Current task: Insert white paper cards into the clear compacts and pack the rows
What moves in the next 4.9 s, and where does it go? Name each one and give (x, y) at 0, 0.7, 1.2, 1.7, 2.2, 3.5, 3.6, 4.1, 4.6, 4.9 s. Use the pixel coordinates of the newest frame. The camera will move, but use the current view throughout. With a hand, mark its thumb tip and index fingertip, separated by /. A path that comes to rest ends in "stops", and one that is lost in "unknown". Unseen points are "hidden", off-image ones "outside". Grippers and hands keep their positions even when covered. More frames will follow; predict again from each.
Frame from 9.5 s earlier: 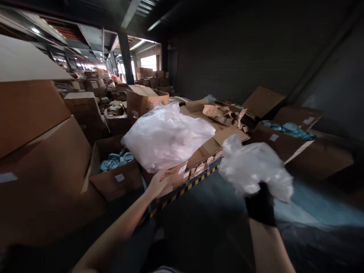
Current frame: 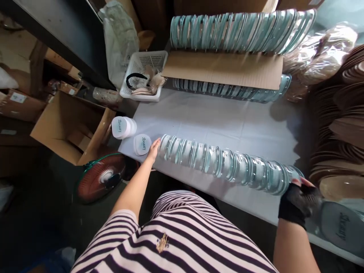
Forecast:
row of clear teal compacts: (221, 163) (198, 155) (202, 159) (208, 158) (207, 160) (216, 162) (217, 163) (220, 164) stops
left hand: (159, 140)/(161, 139) (165, 139)/(167, 135) (165, 139)/(168, 137) (175, 149)/(177, 143) (175, 149)/(177, 143) (187, 158)/(189, 146) (186, 158)/(189, 145) (195, 163)/(199, 150) stops

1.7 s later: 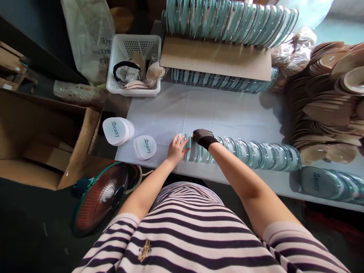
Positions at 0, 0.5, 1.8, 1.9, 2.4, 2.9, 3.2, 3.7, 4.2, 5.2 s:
row of clear teal compacts: (236, 152) (235, 154) (239, 154) (241, 155) (242, 155) (243, 155) (244, 157) (243, 157) stops
left hand: (189, 147)/(189, 140) (189, 147)/(189, 141) (201, 154)/(201, 141) (201, 154)/(201, 141) (211, 158)/(212, 144) (211, 157)/(212, 144) (210, 157)/(211, 144) (223, 162)/(226, 148) (221, 160)/(224, 147) (234, 163)/(237, 150)
right hand: (194, 138)/(195, 138) (193, 150)/(192, 149) (204, 161)/(203, 160) (201, 166)/(200, 165) (218, 141)/(216, 140) (217, 160)/(214, 159) (212, 169)/(209, 167) (228, 144)/(226, 142) (228, 160)/(225, 159) (239, 148)/(235, 146)

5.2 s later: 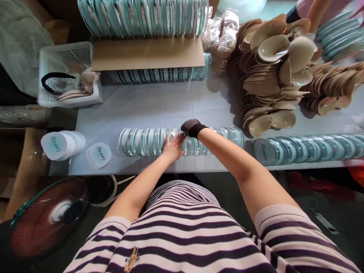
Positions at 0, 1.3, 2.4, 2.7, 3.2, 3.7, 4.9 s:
left hand: (184, 150)/(185, 137) (198, 149)/(197, 137) (207, 148)/(208, 136) (207, 148)/(208, 135) (208, 147)/(208, 135) (207, 147)/(208, 134) (217, 147)/(218, 135)
right hand: (186, 134)/(185, 133) (198, 134)/(197, 132) (211, 131)/(210, 130) (211, 131)/(210, 128) (212, 130)/(210, 129) (210, 136)/(207, 136) (221, 135)/(219, 134)

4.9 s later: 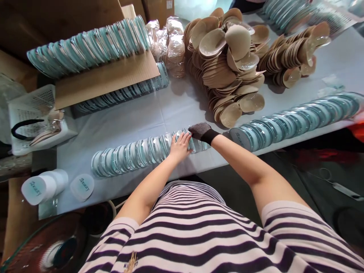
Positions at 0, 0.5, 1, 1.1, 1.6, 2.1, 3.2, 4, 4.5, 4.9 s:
row of clear teal compacts: (156, 149) (157, 149) (156, 148) (156, 149) (157, 147) (157, 147) (119, 163) (101, 165) stops
thin stack of white printed cards: (82, 187) (82, 187) (82, 187) (82, 187) (82, 187) (82, 187) (83, 183) (89, 196) (80, 188) (77, 187)
left hand: (192, 148)/(191, 135) (192, 149)/(191, 136) (201, 145)/(201, 131) (201, 146)/(201, 131) (205, 143)/(200, 128) (206, 143)/(201, 128) (77, 191)/(74, 188) (85, 206)/(87, 205) (80, 194)/(76, 188) (70, 195)/(62, 191)
right hand: (192, 135)/(191, 135) (197, 156)/(197, 155) (203, 125)/(204, 124) (203, 126)/(203, 125) (203, 125)/(201, 126) (211, 155)/(209, 155) (118, 157)/(119, 142) (86, 195)/(86, 184) (82, 187)/(77, 181) (81, 183)/(83, 182)

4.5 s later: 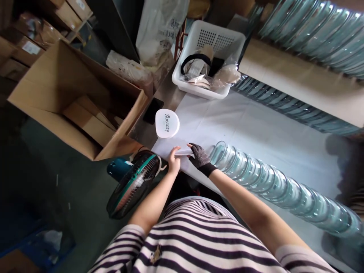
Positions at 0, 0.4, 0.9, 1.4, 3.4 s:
thin stack of white printed cards: (184, 152) (183, 149) (170, 124) (169, 121) (185, 148)
left hand: (178, 155)/(179, 148) (175, 151)/(170, 141) unknown
right hand: (189, 155)/(186, 144) (191, 151)/(188, 148) (177, 123)/(174, 120) (173, 123)/(172, 121) (191, 161)/(184, 155)

